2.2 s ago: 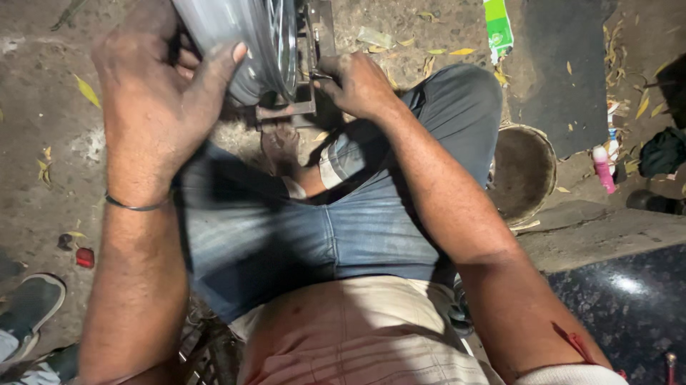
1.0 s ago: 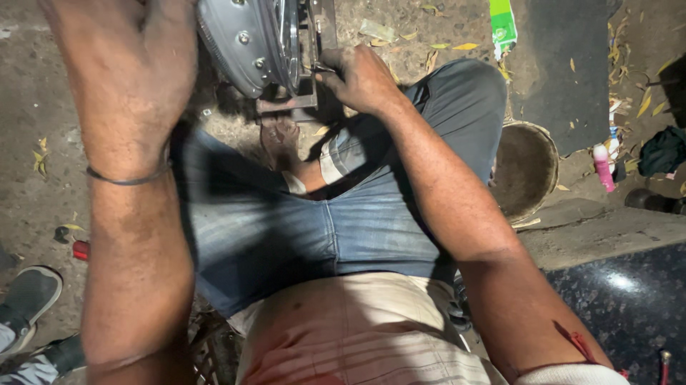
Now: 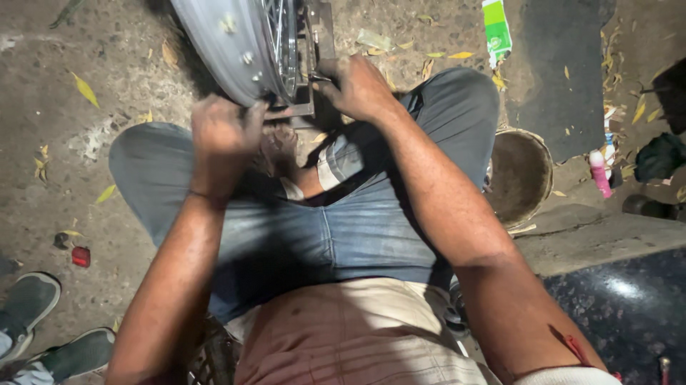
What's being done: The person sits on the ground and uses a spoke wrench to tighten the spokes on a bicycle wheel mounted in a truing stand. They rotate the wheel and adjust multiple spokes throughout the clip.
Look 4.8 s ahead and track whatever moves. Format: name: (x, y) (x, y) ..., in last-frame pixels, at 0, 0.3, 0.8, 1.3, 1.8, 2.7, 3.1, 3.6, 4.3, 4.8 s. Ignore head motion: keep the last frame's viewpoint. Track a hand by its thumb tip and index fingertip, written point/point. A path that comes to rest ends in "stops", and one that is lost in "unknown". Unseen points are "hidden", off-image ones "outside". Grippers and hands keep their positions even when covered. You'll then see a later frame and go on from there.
silver spoked wheel rim: (241, 30) (239, 27) (242, 36) (240, 39) (239, 37) outside outside outside outside outside
small metal spoke wrench: (320, 78) (320, 79) (322, 78) (322, 82) (327, 84) (307, 58) (304, 29) (303, 9) outside outside
left hand: (256, 105)/(245, 109) (264, 106)/(248, 110) (262, 108)/(251, 118) (257, 93)/(252, 90) (261, 113)/(249, 101) (242, 59)/(243, 47) (240, 50)/(238, 36) (227, 47)/(224, 42) (225, 50)/(221, 32) (229, 40)/(211, 16)
right hand: (317, 87)/(319, 67) (318, 89)/(319, 70) (317, 90)/(319, 70) (317, 90)/(320, 71) (321, 95)/(324, 78) (293, 67)/(293, 49) (282, 42)/(286, 21) (299, 23)/(297, 14) (296, 7)/outside (286, 11)/outside

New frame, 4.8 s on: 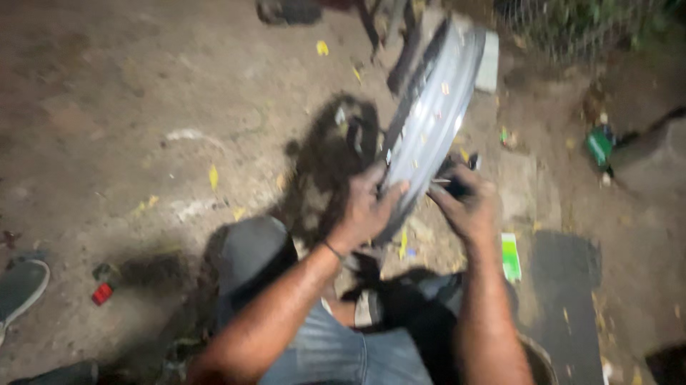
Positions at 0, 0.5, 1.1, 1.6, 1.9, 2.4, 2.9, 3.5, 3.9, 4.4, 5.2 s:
silver spoked wheel rim: (431, 123) (420, 138) (428, 126) (423, 121) (425, 120) (423, 127) (425, 118) (413, 133) (414, 127) (426, 132) (414, 128)
small metal spoke wrench: (442, 182) (449, 175) (443, 175) hidden hidden hidden hidden (442, 180) (447, 153) stops
left hand: (405, 181)/(399, 167) (407, 182)/(406, 171) (407, 177)/(397, 176) (406, 173)/(395, 175) (408, 174)/(398, 173) (413, 161)/(400, 169) (414, 149)/(411, 148) (403, 170)/(402, 166) (402, 174)/(398, 166) (407, 176)/(402, 174) (408, 160)/(396, 140)
right hand: (424, 180)/(434, 173) (437, 164)/(438, 170) (428, 174)/(429, 178) (418, 208)/(410, 213) (454, 144)/(441, 163) (425, 190)/(417, 206) (439, 165)/(436, 175) (436, 186)/(441, 185) (435, 167)/(443, 154) (396, 196)/(387, 200) (450, 159)/(453, 160)

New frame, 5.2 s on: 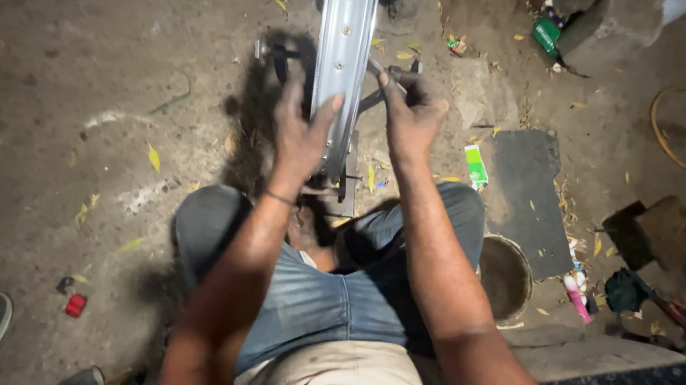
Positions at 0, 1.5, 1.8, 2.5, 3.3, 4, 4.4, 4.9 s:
silver spoked wheel rim: (342, 56) (336, 39) (347, 59) (348, 68) (337, 124) stops
small metal spoke wrench: (386, 75) hidden hidden (423, 157) (412, 163) (408, 163) (396, 177) (374, 159)
left hand: (338, 95)/(320, 76) (337, 107)/(331, 114) (347, 115)/(339, 127) outside/(348, 1) (270, 166)/(266, 145) (275, 166)/(272, 149) (274, 163)/(276, 155) (274, 161)/(274, 156)
right hand: (388, 82)/(393, 82) (388, 50)/(378, 70) (374, 144)/(377, 140) (430, 166)/(419, 185) (414, 177)/(411, 172) (411, 174)/(408, 172) (382, 172)/(386, 177) (363, 156)/(365, 176)

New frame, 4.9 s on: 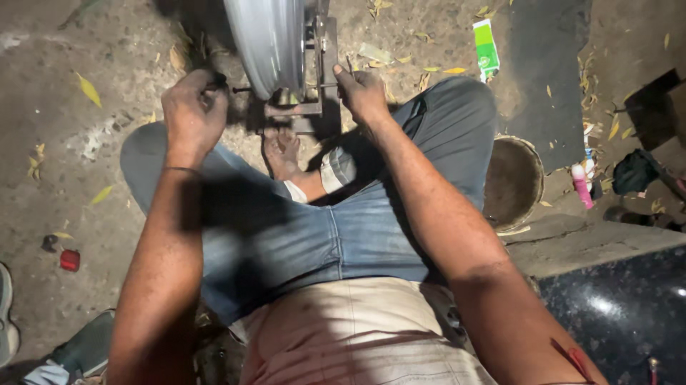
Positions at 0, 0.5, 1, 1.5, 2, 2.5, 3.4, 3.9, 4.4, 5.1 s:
silver spoked wheel rim: (270, 32) (264, 27) (262, 28) (259, 31) (259, 32) (283, 23) (227, 11) outside outside outside
small metal spoke wrench: (349, 68) (345, 81) (342, 82) (342, 81) (345, 82) (345, 81) (316, 75) hidden hidden hidden
left hand: (218, 89)/(217, 82) (265, 111)/(247, 88) (273, 95)/(260, 77) (266, 101)/(260, 96) (240, 87)/(232, 74) (265, 85)/(263, 75) (256, 77)/(254, 58) (263, 35)/(220, 13) (253, 41)/(241, 16) (243, 37)/(238, 19)
right hand: (336, 67)/(341, 91) (316, 86)/(333, 96) (314, 87)/(328, 86) (315, 87)/(331, 91) (317, 88)/(328, 91) (316, 87)/(330, 89) (325, 84)/(326, 75) (299, 29)/(298, 13) (277, 21)/(270, 1) (308, 40)/(307, 53)

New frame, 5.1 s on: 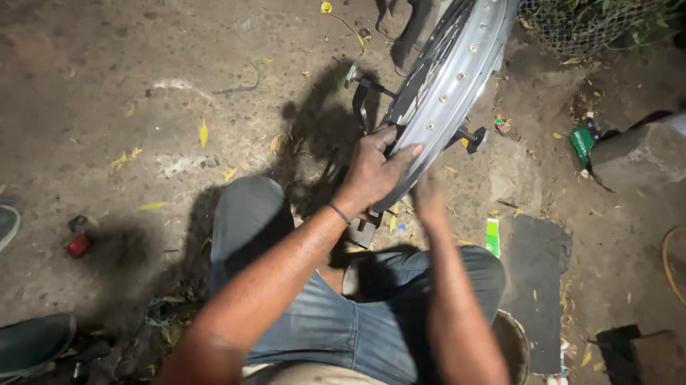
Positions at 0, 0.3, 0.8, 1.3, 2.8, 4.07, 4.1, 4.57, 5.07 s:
silver spoked wheel rim: (447, 91) (445, 100) (425, 117) (439, 107) (456, 100) (444, 103) (446, 101) (450, 104) (449, 107)
left hand: (419, 146)/(417, 136) (420, 150)/(417, 135) (422, 134)/(418, 121) (414, 152)/(385, 158) (425, 152)/(423, 143) (432, 139)/(423, 137) (433, 138)/(424, 137) (434, 142)/(427, 139) (436, 140)/(418, 142)
right hand: (416, 164)/(406, 169) (456, 145)/(464, 125) (428, 148)/(433, 156) (463, 137)/(476, 146) (466, 142)/(459, 141) (462, 111)/(471, 105) (461, 114)/(469, 110) (475, 117)/(466, 124) (457, 149)/(444, 160)

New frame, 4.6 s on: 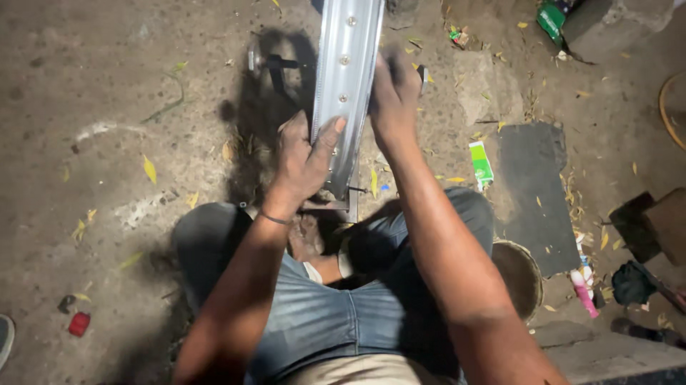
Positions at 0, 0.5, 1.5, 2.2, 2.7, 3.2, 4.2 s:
silver spoked wheel rim: (346, 70) (349, 72) (338, 139) (320, 147) stops
small metal spoke wrench: hidden hidden (383, 177) (362, 169) (362, 175) stops
left hand: (343, 122)/(339, 118) (345, 118)/(332, 123) (338, 102)/(327, 97) (278, 173)/(271, 174) (280, 186)/(288, 172) (286, 194)/(288, 174) (310, 187)/(292, 196)
right hand: (382, 70)/(379, 79) (383, 109)/(376, 124) (385, 173)/(380, 176) (343, 178)/(356, 179) stops

